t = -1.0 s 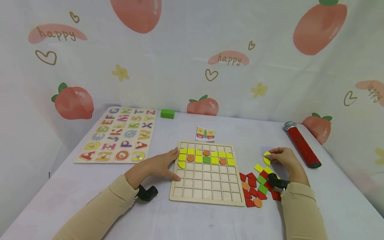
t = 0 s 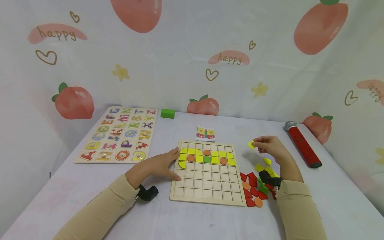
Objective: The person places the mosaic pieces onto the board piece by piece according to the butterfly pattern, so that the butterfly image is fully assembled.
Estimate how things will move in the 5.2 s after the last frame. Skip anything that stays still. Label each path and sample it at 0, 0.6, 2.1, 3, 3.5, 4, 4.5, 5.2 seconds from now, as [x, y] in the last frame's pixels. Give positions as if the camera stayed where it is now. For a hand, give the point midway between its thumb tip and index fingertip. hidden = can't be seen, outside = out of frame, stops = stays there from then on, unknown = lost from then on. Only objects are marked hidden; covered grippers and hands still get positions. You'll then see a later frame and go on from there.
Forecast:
yellow square tile: [252, 145] [226, 147] [190, 165] stops
yellow square tile: [259, 168] [259, 168] [259, 168] [259, 168] [259, 168] [259, 168] [259, 165] [227, 156]
right hand: [251, 143] [224, 145] [189, 164] [210, 161] [242, 157] [257, 168] [257, 167] [225, 154]

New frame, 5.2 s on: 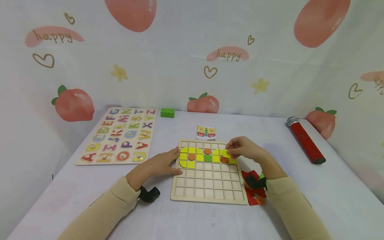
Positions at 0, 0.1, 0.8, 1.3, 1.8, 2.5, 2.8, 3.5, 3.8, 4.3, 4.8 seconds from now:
yellow square tile: [227, 154] [221, 154] [199, 164] stops
green square tile: [262, 176] [262, 176] [262, 176] [262, 176] [262, 176] [262, 176] [264, 178] [265, 177] [266, 177] [251, 167] [225, 164]
right hand: [226, 152] [219, 153] [200, 163] [203, 163] [232, 163] [259, 176] [262, 179] [264, 180] [264, 179] [249, 167] [225, 164]

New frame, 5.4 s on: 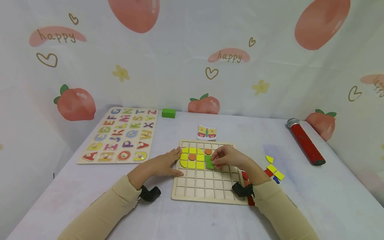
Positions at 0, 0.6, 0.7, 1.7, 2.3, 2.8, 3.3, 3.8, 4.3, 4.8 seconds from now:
yellow square tile: [272, 169] [272, 169] [272, 169] [272, 169] [272, 169] [272, 169] [271, 168] [266, 163] [246, 158] [224, 156]
right hand: [210, 163] [207, 166] [207, 166] [215, 166] [245, 165] [269, 164] [272, 169] [267, 163] [245, 155] [223, 156]

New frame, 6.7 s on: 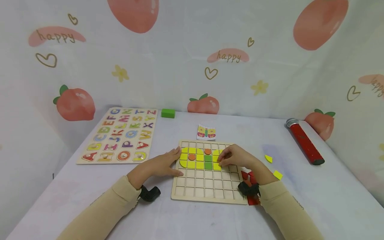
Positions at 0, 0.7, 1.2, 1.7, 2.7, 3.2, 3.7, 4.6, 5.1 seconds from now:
yellow square tile: [278, 175] [278, 175] [278, 175] [277, 174] [260, 166] [236, 164] [226, 167] stops
right hand: [217, 164] [257, 162] [277, 171] [277, 176] [258, 165] [235, 163] [225, 165] [226, 164] [254, 152]

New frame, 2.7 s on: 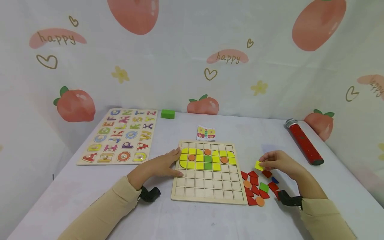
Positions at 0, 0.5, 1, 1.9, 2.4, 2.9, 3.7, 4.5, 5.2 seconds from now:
yellow square tile: [260, 166] [236, 164] [225, 167] stops
yellow quarter-circle tile: [269, 159] [269, 159] [269, 159] [269, 159] [269, 159] [269, 160] [268, 158] [256, 154] [235, 163]
right hand: [258, 165] [235, 163] [224, 165] [225, 165] [254, 152] [267, 155] [268, 160] [253, 153] [234, 162]

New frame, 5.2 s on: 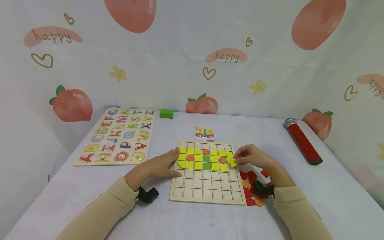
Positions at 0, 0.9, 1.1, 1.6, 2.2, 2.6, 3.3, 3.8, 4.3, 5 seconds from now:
red quarter-circle tile: [251, 174] [251, 174] [251, 174] [251, 174] [251, 174] [251, 174] [242, 165] [213, 164] [186, 168] [181, 174]
right hand: [233, 162] [232, 168] [235, 167] [247, 172] [248, 175] [250, 176] [238, 167] [209, 162] [183, 167] [179, 173]

